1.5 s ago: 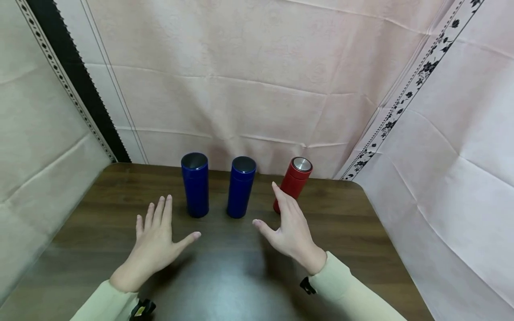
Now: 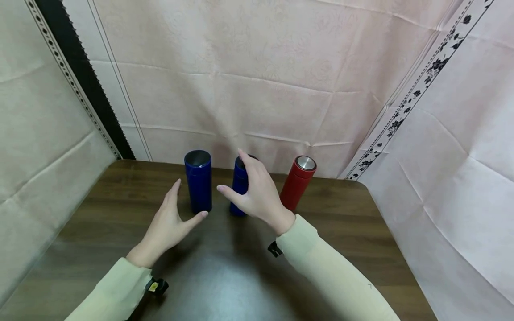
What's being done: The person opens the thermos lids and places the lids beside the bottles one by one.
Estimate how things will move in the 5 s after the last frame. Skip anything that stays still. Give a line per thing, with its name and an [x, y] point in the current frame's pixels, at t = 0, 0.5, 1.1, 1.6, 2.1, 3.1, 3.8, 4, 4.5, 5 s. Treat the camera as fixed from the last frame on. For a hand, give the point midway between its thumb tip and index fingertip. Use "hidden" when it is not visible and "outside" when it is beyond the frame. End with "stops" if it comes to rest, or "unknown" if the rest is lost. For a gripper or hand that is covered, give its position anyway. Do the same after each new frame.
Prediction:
blue thermos bottle: [200, 189] [200, 189] [197, 191] [196, 190] [196, 198] [210, 223] [218, 231] [217, 231] [217, 236] [218, 241]
blue thermos lid with black top: [198, 161] [198, 161] [196, 162] [195, 162] [198, 174] [253, 215] [254, 220] [252, 219] [251, 225] [248, 228]
right hand: [227, 168] [209, 163] [196, 160] [194, 158] [195, 170] [241, 211] [240, 220] [239, 221] [239, 226] [235, 227]

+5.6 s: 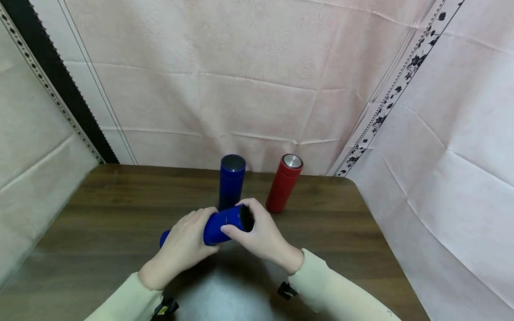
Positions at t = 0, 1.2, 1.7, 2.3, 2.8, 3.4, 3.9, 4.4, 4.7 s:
blue thermos bottle: [206, 231] [195, 226] [198, 229] stops

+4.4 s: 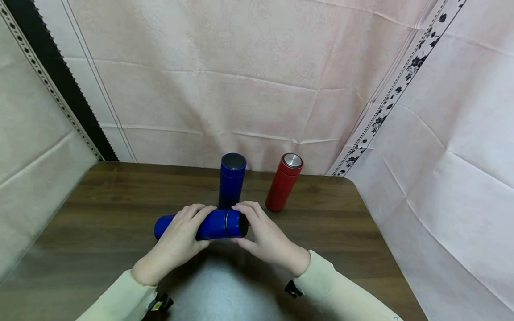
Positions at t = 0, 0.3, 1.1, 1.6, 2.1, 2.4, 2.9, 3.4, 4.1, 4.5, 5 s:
blue thermos bottle: [198, 226] [200, 226] [198, 227] [198, 227] [195, 223] [195, 223] [195, 224] [192, 215] [179, 197] [176, 189] [176, 182]
blue thermos lid with black top: [237, 224] [239, 220] [237, 223] [239, 221] [241, 228] [242, 228] [243, 229] [245, 226] [225, 226] [212, 227] [203, 228]
left hand: [213, 224] [214, 224] [212, 224] [213, 225] [213, 227] [211, 226] [211, 226] [198, 216] [181, 189] [177, 180] [174, 171]
right hand: [232, 224] [235, 214] [232, 224] [234, 219] [231, 232] [232, 231] [234, 232] [237, 227] [218, 225] [206, 226] [199, 226]

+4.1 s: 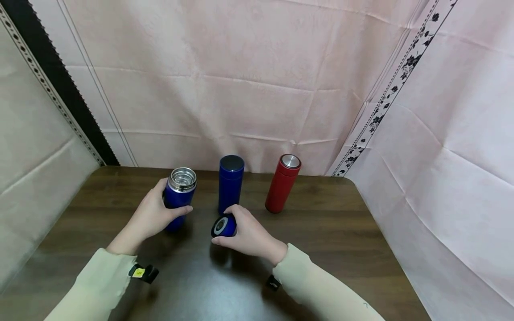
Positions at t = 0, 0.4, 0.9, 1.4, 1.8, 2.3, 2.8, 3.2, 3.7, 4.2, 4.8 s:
blue thermos bottle: [178, 199] [175, 191] [176, 185] stops
blue thermos lid with black top: [224, 226] [211, 228] [201, 229] [195, 230] [195, 233] [194, 235] [195, 235] [196, 236] stops
left hand: [180, 191] [177, 182] [174, 173] [179, 171] unknown
right hand: [218, 226] [206, 228] [199, 228] [193, 228] [194, 233] [193, 234] [193, 234] [196, 231] [229, 218] [244, 206] [244, 194]

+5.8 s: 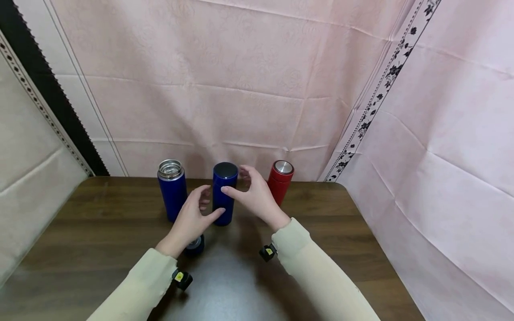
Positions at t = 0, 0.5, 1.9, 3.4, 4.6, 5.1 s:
blue thermos bottle: [223, 199] [223, 200] [227, 206] [224, 222] [218, 222] [213, 221]
blue thermos lid with black top: [226, 173] [226, 174] [234, 180] [244, 202] [245, 207] [244, 208]
left hand: [215, 198] [219, 196] [225, 200] [229, 220] [224, 222] [219, 220]
right hand: [231, 176] [223, 177] [230, 185] [233, 201] [233, 204] [233, 206]

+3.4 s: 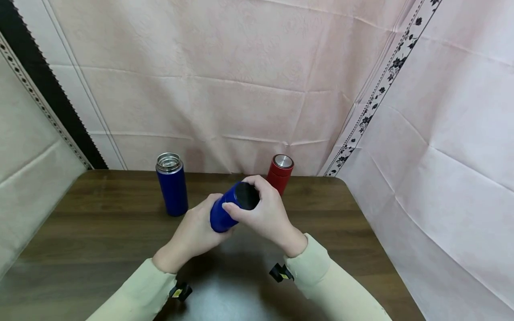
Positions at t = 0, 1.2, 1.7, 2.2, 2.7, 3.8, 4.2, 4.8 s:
blue thermos bottle: [222, 217] [216, 216] [212, 216] [210, 214] [207, 216] [207, 215] [206, 215] [204, 220]
blue thermos lid with black top: [243, 197] [244, 202] [243, 203] [246, 204] [243, 207] [244, 207] [244, 209] [240, 217]
left hand: [228, 215] [223, 217] [218, 214] [219, 213] [217, 215] [216, 214] [217, 215] [215, 220]
right hand: [231, 195] [232, 199] [232, 201] [235, 204] [232, 209] [235, 207] [235, 209] [233, 218]

